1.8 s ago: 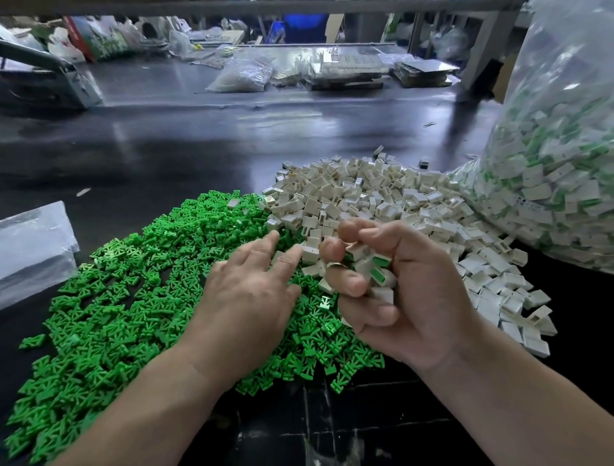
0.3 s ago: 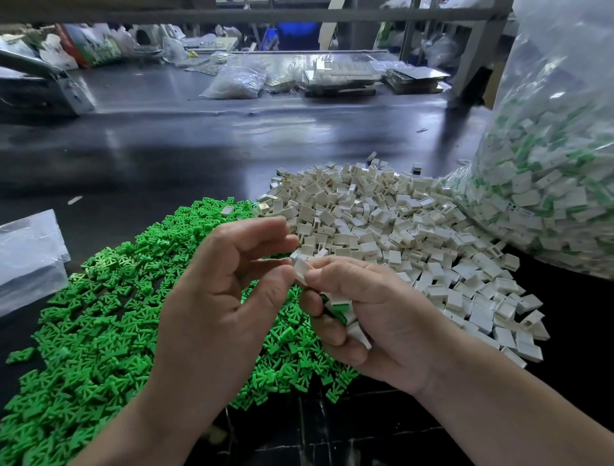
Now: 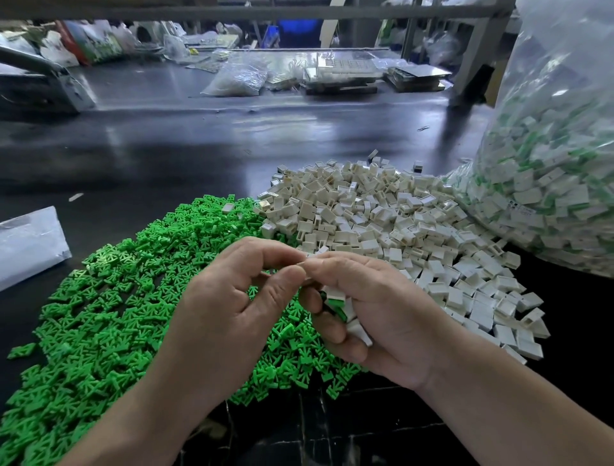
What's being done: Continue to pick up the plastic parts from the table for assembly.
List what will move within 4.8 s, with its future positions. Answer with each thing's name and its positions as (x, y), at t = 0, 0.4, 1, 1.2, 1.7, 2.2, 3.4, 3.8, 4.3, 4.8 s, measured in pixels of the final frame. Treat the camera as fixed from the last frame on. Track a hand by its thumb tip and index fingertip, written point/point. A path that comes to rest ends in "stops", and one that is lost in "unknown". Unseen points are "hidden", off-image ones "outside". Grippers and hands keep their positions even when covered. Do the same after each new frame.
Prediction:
handful of assembled white-and-green parts: (343, 313) (354, 303) (341, 309) (343, 308) (343, 307) (340, 315) (348, 318) (344, 320) (334, 316) (327, 318)
white plastic housing: (312, 258) (316, 262) (304, 266) (306, 268) (307, 262) (302, 269) (304, 264) (301, 265) hidden hidden
green plastic clip: hidden hidden hidden hidden (281, 273) (289, 271) (295, 267) (292, 269) hidden hidden
left hand: (306, 272)/(315, 261) (298, 407)/(268, 293) (277, 280)/(279, 282) (276, 276)/(287, 260) (284, 267)/(284, 259) (288, 275)/(286, 264) (297, 270)/(319, 247) (291, 263)/(317, 249) (303, 273)/(314, 253) (294, 269)/(310, 257)
right hand: (305, 269)/(296, 282) (312, 259)/(318, 275) (305, 264)/(296, 283) (304, 264)/(301, 283) (306, 259)/(301, 278) (303, 263)/(298, 285) (306, 254)/(296, 275) (303, 258)/(287, 278) (302, 262)/(281, 281) (295, 260)/(276, 282)

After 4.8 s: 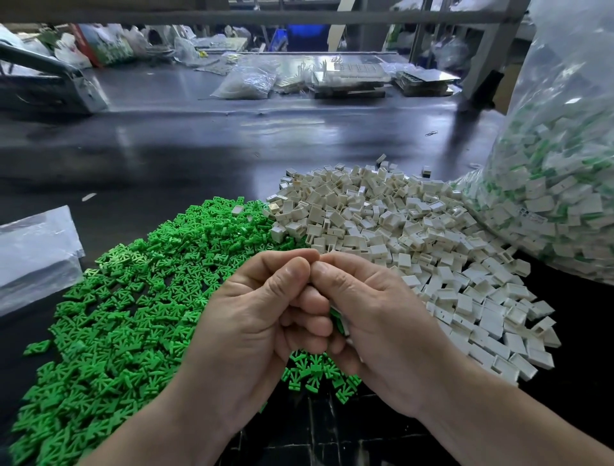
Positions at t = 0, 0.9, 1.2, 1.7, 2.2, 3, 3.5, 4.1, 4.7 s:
handful of assembled white-and-green parts: (339, 321) (358, 310) (379, 282) (378, 285) (380, 287) (360, 307) (361, 308) (363, 313) (360, 325)
white plastic housing: hidden (332, 271) (356, 247) (359, 251) (358, 259) hidden hidden hidden hidden
green plastic clip: hidden (322, 269) (349, 237) (350, 242) (349, 252) hidden hidden hidden hidden
white plastic housing: hidden hidden hidden hidden (307, 286) (321, 264) (325, 272) (322, 266) (314, 272)
left hand: (308, 272)/(323, 260) (291, 260)/(292, 256) (312, 276)/(309, 230) (328, 302)/(341, 253) (306, 292)/(310, 278) (330, 270)/(318, 235) (336, 286)/(315, 242) (290, 299)/(277, 298) (283, 270)/(286, 264)
right hand: (307, 264)/(288, 285) (321, 263)/(327, 280) (355, 240)/(345, 233) (352, 237)/(349, 249) (351, 247)/(355, 256) (321, 275)/(311, 259) (319, 270)/(322, 284) (319, 273)/(315, 270) (307, 277)/(320, 293)

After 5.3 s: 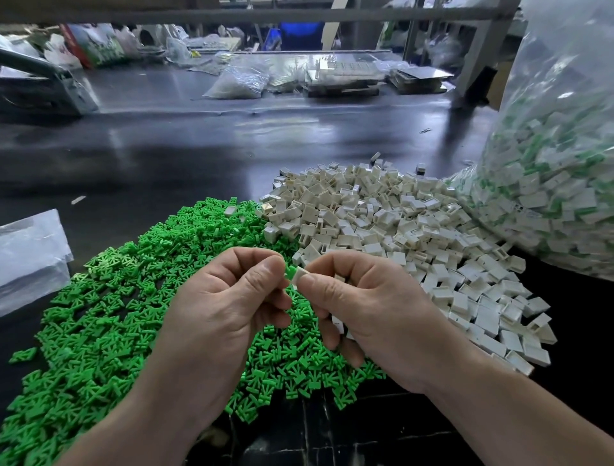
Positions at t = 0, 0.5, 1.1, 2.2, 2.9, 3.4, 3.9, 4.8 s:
handful of assembled white-and-green parts: (341, 327) hidden hidden hidden (346, 324) (365, 282) (380, 275) (350, 309)
left hand: (290, 272)/(287, 268) (295, 268)/(296, 276) (306, 283)/(303, 294) (246, 244)/(321, 308) (314, 286)/(313, 268) (314, 276)/(307, 243) (305, 297)/(309, 283) (301, 268)/(291, 259)
right hand: (297, 278)/(300, 296) (301, 277)/(301, 294) (296, 287)/(303, 308) (248, 323)/(250, 363) (305, 267)/(306, 292) (336, 244)/(337, 251) (355, 247)/(353, 229) (312, 257)/(309, 285)

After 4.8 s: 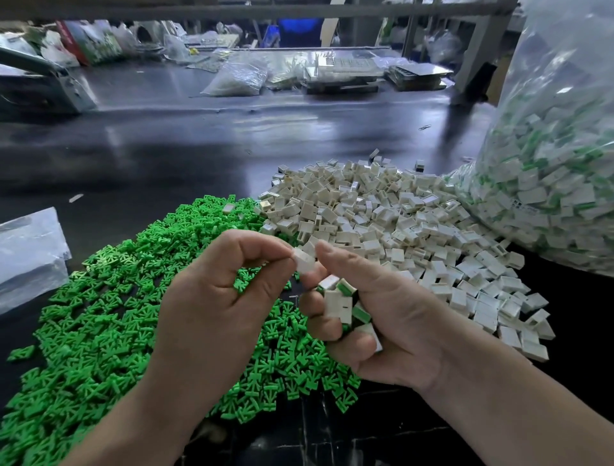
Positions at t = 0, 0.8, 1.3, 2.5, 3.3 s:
handful of assembled white-and-green parts: (347, 306) (359, 295) (355, 299) (344, 316) (348, 320)
white plastic housing: (303, 259) (327, 261) (324, 264) (305, 270) (304, 275)
left hand: (298, 264)/(288, 255) (283, 302)/(274, 301) (284, 301)/(288, 293) (284, 277)/(296, 266) (296, 274)/(318, 260)
right hand: (309, 253)/(306, 281) (324, 253)/(319, 265) (322, 261)/(314, 270) (302, 267)/(309, 280) (302, 274)/(295, 294)

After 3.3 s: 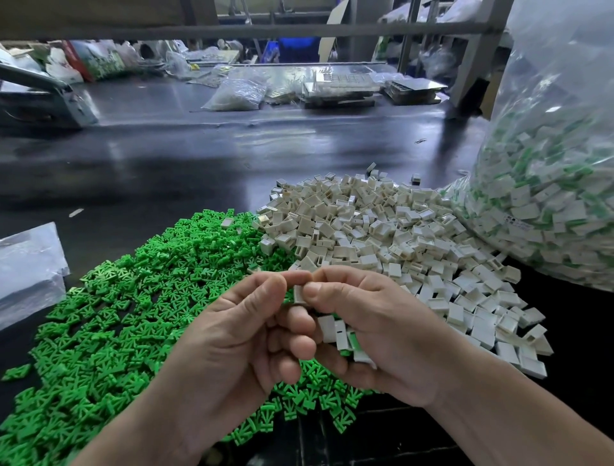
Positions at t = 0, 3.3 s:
left hand: (292, 295)/(315, 278) (323, 328)/(314, 322)

